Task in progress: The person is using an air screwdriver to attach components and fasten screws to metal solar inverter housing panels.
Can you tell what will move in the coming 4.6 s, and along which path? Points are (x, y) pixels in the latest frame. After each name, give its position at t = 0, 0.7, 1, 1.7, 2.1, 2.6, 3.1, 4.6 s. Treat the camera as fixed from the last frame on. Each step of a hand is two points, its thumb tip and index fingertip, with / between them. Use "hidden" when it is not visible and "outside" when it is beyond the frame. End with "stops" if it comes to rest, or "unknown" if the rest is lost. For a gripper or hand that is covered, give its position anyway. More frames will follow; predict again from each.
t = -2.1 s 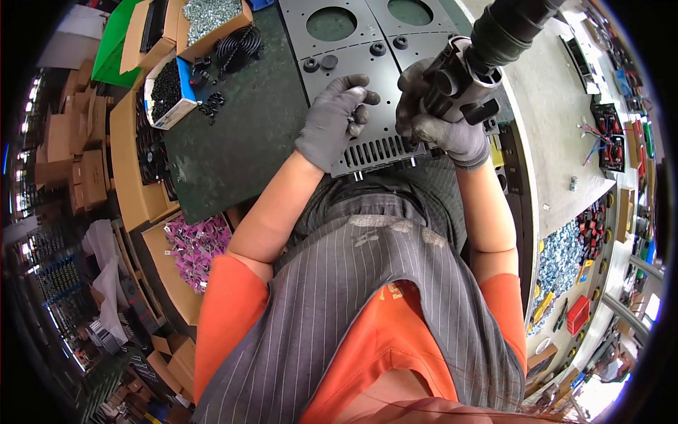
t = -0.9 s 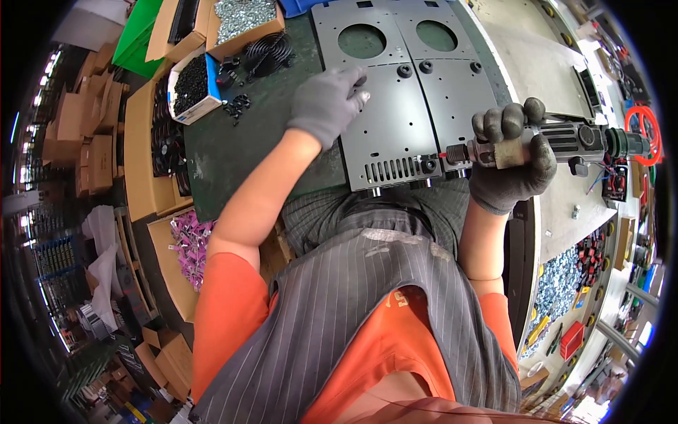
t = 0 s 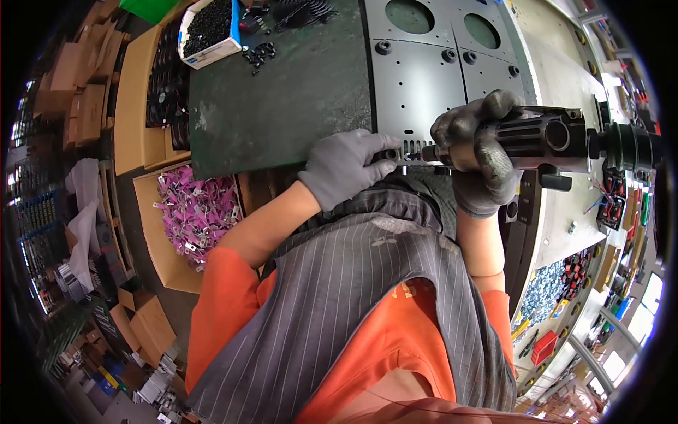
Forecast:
air screwdriver: (524, 143) (475, 107) (495, 137) (516, 117) (513, 106) (503, 112) (523, 121) (572, 146)
left hand: (395, 169)/(397, 142) (401, 162)/(381, 148) (387, 167)/(374, 149) outside (223, 39)/(214, 20) (216, 22)/(215, 20) (233, 11)/(243, 17) (417, 109)/(449, 115)
right hand: (479, 146)/(494, 98) (389, 145)/(398, 114) (407, 170)/(421, 122) (485, 149)/(475, 106) (484, 126)/(472, 96) (475, 140)/(463, 103) (498, 143)/(485, 102) (568, 158)/(577, 104)

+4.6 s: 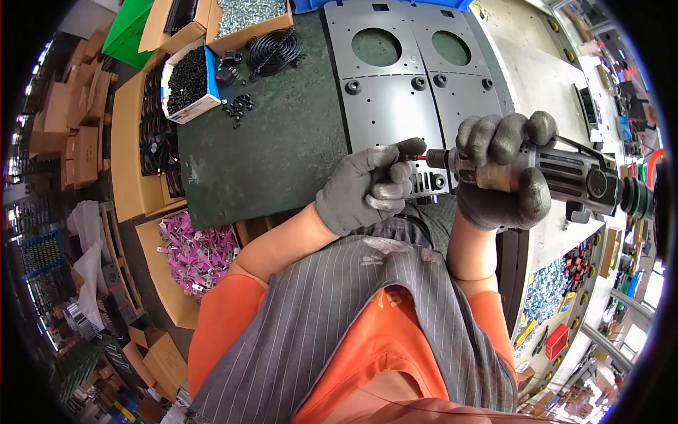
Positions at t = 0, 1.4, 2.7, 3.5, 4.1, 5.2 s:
air screwdriver: (540, 172) (512, 170) (488, 20) (526, 31) (597, 195) (551, 52)
small black screw: (411, 158) (399, 137) (418, 64) hidden hidden hidden
small black screw: hidden hidden hidden hidden (454, 148) (490, 70)
left hand: (388, 150)/(420, 150) (387, 132)/(411, 130) (351, 135)/(368, 119) (356, 124)/(365, 116) (430, 124)/(433, 149) (422, 130)/(437, 139)
right hand: (535, 186)/(544, 125) (495, 168)/(518, 144) (459, 22)/(467, 11) (491, 32)/(489, 5) (566, 190)/(579, 149) (533, 43)/(538, 38)

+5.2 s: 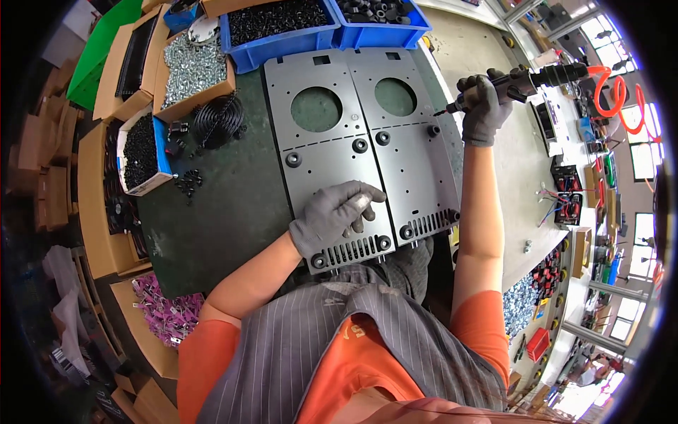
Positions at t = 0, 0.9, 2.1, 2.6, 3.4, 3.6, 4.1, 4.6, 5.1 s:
air screwdriver: (503, 88) (485, 69) (481, 255) (484, 240) stops
grey metal housing panel: (331, 170) (331, 170) (331, 170) (331, 170) (350, 174) (370, 192) (488, 198) (367, 181) (344, 168)
grey metal housing panel: (415, 157) (415, 157) (415, 157) (415, 157) (433, 173) (488, 229) (476, 197) (462, 165) (430, 143)
black rubber foot: (318, 261) (318, 261) (318, 261) (318, 261) (332, 278) (310, 303) hidden hidden hidden
left hand: (365, 195)/(382, 199) (368, 199)/(384, 202) (317, 185)/(328, 181) (315, 192)/(329, 187) (304, 144)/(307, 148) (318, 112)/(328, 131) (509, 220)/(493, 171) (317, 223)/(305, 217) (319, 235)/(317, 210)
right hand: (484, 79)/(491, 71) (458, 68)/(463, 60) (468, 251)/(482, 241) (445, 168)/(464, 145) (385, 97)/(402, 44) (478, 107)/(473, 73) unknown

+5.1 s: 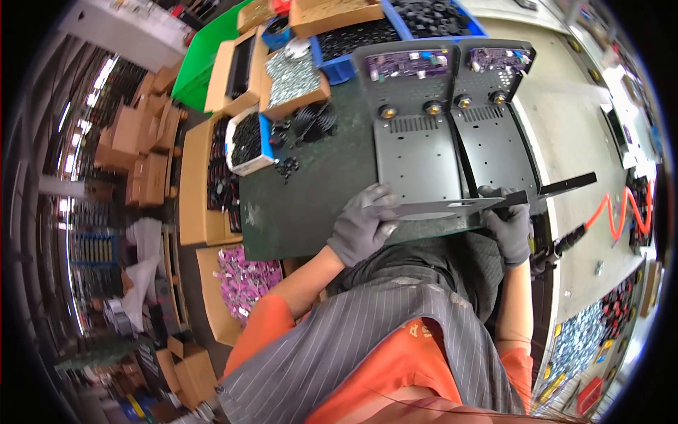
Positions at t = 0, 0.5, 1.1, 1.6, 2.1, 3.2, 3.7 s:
grey metal housing panel: (416, 159) (422, 144) stops
red rocker switch: hidden hidden hidden (328, 180) (405, 242) (458, 156) (479, 177)
left hand: (396, 225)/(397, 202) (367, 194)/(375, 168) (282, 145)/(291, 121) (315, 185)/(334, 157) (400, 219)/(426, 217) (463, 177)/(448, 160) (528, 122)/(533, 112)
right hand: (490, 211)/(490, 204) (490, 191)/(493, 187) (494, 191)/(493, 188) (467, 245)/(486, 223) (414, 259)/(413, 234) (477, 183)/(496, 152) (482, 209)/(524, 155)

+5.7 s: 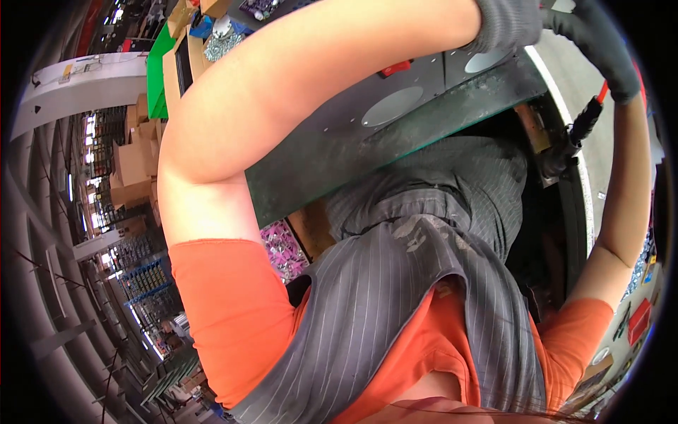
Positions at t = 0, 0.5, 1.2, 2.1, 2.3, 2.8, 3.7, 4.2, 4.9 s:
air screwdriver: (567, 143) (567, 143) (567, 143) (567, 143) (567, 143) (567, 143) (567, 143) (567, 143) (564, 203)
grey metal housing panel: (355, 101) (355, 101) (338, 94) (338, 84) stops
red rocker switch: (395, 69) (395, 69) (399, 115) hidden hidden hidden (359, 99) stops
black cooling fan: hidden hidden hidden hidden hidden (197, 206) (340, 99) stops
black cooling fan: hidden hidden hidden hidden hidden (194, 204) (394, 39) (446, 52) (432, 47)
left hand: (543, 10)/outside (299, 38)/(313, 23) (352, 165)/(349, 156) (257, 193)/(249, 195) (256, 197)/(249, 198) (200, 204)/(184, 213) (380, 23)/(372, 25) (426, 29)/(425, 8) (265, 142)/(257, 130)
right hand: (531, 24)/outside (566, 70)/(564, 44) (441, 120)/(428, 113) (485, 87)/(479, 76) (482, 91)/(477, 78) (482, 87)/(476, 59) (564, 185)/(564, 172) (599, 180)/(598, 166) (569, 181)/(579, 166)

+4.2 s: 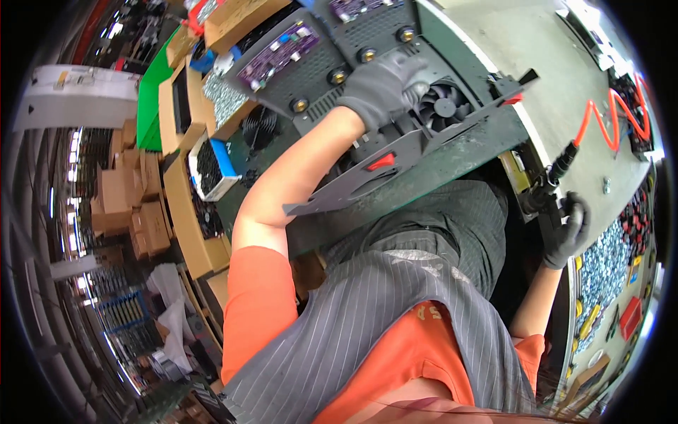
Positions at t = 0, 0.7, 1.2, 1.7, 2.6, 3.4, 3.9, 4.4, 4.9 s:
air screwdriver: (548, 182) (545, 234) (539, 250) (488, 236) (465, 260) (467, 254) (462, 250) (472, 255) (495, 261)
round wire fan grille: (260, 126) (260, 126) (260, 126) (260, 126) (260, 126) (269, 123) (317, 225) (277, 244) (421, 187)
small black screw: hidden hidden hidden hidden (423, 193) (451, 179) (442, 170) (451, 176) (458, 166)
left hand: (426, 84)/(425, 62) (262, 186)/(254, 173) (252, 171)/(249, 167) (403, 218)/(414, 224) (418, 183)/(430, 186) (280, 137)/(269, 115) (303, 231)/(322, 217) (251, 231)/(270, 222) (405, 201)/(412, 189)
right hand: (576, 207)/(575, 194) (549, 212)/(557, 197) (550, 245)/(545, 213) (489, 259)/(500, 213) (465, 296)/(468, 234) (474, 281)/(480, 228) (473, 280)/(478, 226) (482, 287)/(488, 228) (490, 296)/(500, 225)

